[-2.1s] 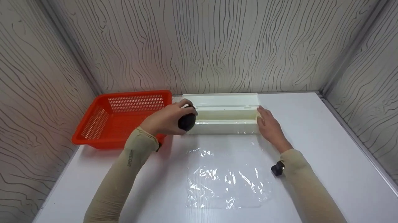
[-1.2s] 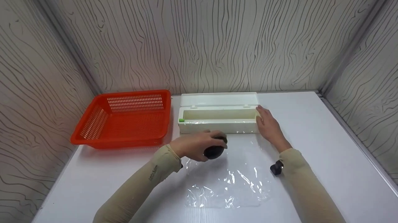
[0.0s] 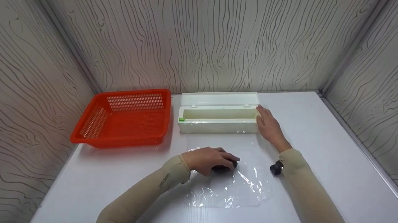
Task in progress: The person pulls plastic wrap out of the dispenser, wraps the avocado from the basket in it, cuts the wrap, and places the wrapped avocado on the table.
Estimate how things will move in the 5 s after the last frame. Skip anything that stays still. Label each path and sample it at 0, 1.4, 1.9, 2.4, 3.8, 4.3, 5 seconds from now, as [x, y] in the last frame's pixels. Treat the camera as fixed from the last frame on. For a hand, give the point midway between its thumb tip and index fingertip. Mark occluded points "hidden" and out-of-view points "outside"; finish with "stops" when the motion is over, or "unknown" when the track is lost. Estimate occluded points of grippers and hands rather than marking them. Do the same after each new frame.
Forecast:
left hand: [228, 176] [232, 174] [231, 173] [229, 170] [197, 201] [194, 200] [193, 193]

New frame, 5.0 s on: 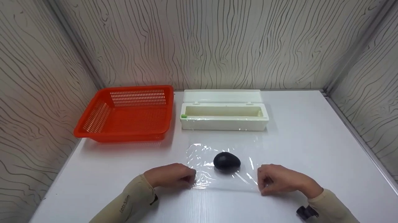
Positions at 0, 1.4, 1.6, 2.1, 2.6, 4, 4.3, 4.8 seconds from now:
clear plastic wrap sheet: [226, 165] [227, 161] [227, 160] [227, 158] [226, 155] [224, 153] stops
left hand: [194, 190] [203, 193] [200, 190] [197, 176] [200, 157] [199, 154] [198, 153] [216, 157]
right hand: [266, 198] [264, 171] [264, 172] [265, 169] [263, 159] [245, 155] [231, 162] [231, 161]

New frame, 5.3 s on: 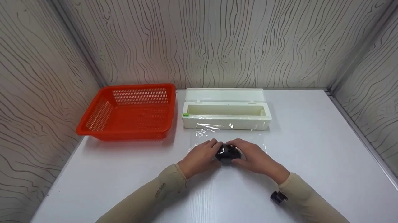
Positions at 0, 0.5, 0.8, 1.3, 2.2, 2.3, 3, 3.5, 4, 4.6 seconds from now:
dark avocado: [228, 153] [227, 152] [228, 151] [228, 150] [228, 148] [228, 148] [228, 145] [228, 143] stops
clear plastic wrap sheet: [228, 149] [227, 148] [228, 148] [228, 147] [228, 145] [228, 144] [228, 142] [228, 141] stops
left hand: [226, 159] [227, 157] [229, 156] [229, 154] [228, 153] [228, 153] [229, 150] [229, 147] [228, 146] [228, 141]
right hand: [234, 158] [233, 159] [233, 157] [233, 156] [234, 154] [234, 153] [233, 151] [234, 149] [233, 147] [234, 145]

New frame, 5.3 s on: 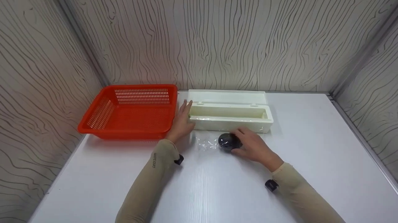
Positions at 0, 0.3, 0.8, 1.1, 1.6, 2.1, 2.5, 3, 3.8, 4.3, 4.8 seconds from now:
green slide cutter: [190, 116] [190, 116] [190, 116] [190, 116] [190, 116] [190, 116] [190, 116] [190, 116] [190, 118] [191, 119] [207, 119]
right hand: [236, 147] [237, 147] [239, 148] [239, 148] [238, 148] [238, 147] [232, 140] [204, 126] [195, 126] [198, 127] [212, 127]

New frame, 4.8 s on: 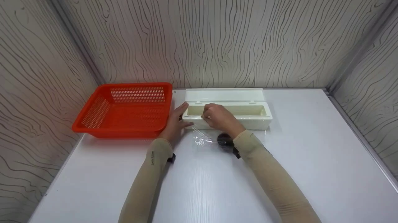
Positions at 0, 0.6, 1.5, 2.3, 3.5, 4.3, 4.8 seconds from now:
green slide cutter: [203, 116] [229, 116] [268, 116] stops
right hand: [209, 124] [234, 124] [274, 124] [274, 123] [264, 130] [264, 132] [266, 134]

